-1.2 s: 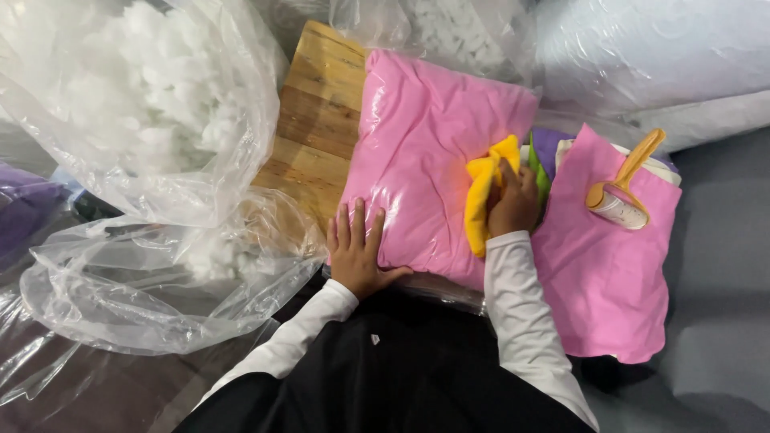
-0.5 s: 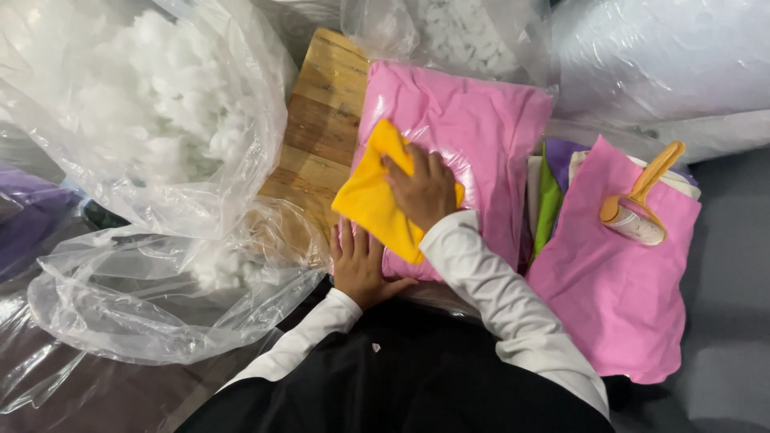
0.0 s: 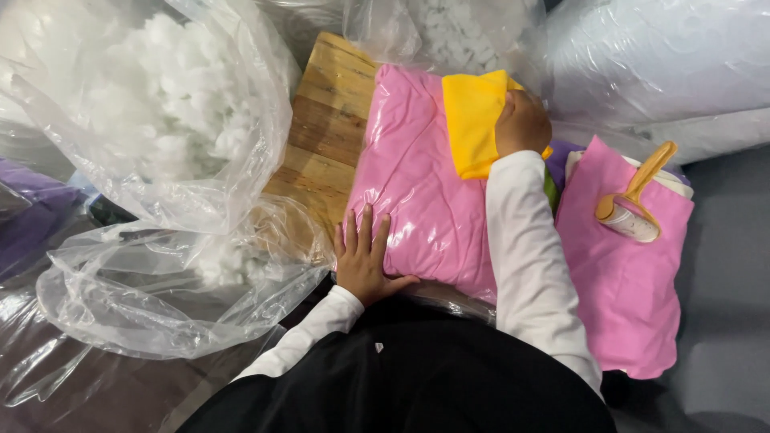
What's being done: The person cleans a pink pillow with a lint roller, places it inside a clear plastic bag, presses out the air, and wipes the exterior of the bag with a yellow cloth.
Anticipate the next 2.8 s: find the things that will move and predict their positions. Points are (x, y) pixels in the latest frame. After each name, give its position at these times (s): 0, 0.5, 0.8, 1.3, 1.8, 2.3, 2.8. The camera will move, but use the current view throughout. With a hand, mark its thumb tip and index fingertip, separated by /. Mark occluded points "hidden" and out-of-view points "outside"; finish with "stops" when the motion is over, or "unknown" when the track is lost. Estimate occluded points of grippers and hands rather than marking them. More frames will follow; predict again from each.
pink pillow in clear plastic bag: (443, 184) (443, 184) (443, 184) (443, 184) (443, 184) (444, 191) (331, 206)
yellow cloth: (479, 120) (401, 205) (508, 140) (482, 254) (458, 243) (567, 267) (533, 313)
left hand: (419, 284)/(387, 217) (411, 279)/(386, 225) (421, 284)/(390, 215) (366, 242)/(365, 211) (380, 235)/(368, 208) (393, 229)/(372, 195) (239, 373)/(200, 300)
right hand: (503, 98)/(505, 101) (409, 204)/(404, 185) (511, 125)/(522, 135) (504, 232)/(498, 212) (461, 262)/(460, 232) (570, 274)/(579, 254) (434, 297)/(426, 257)

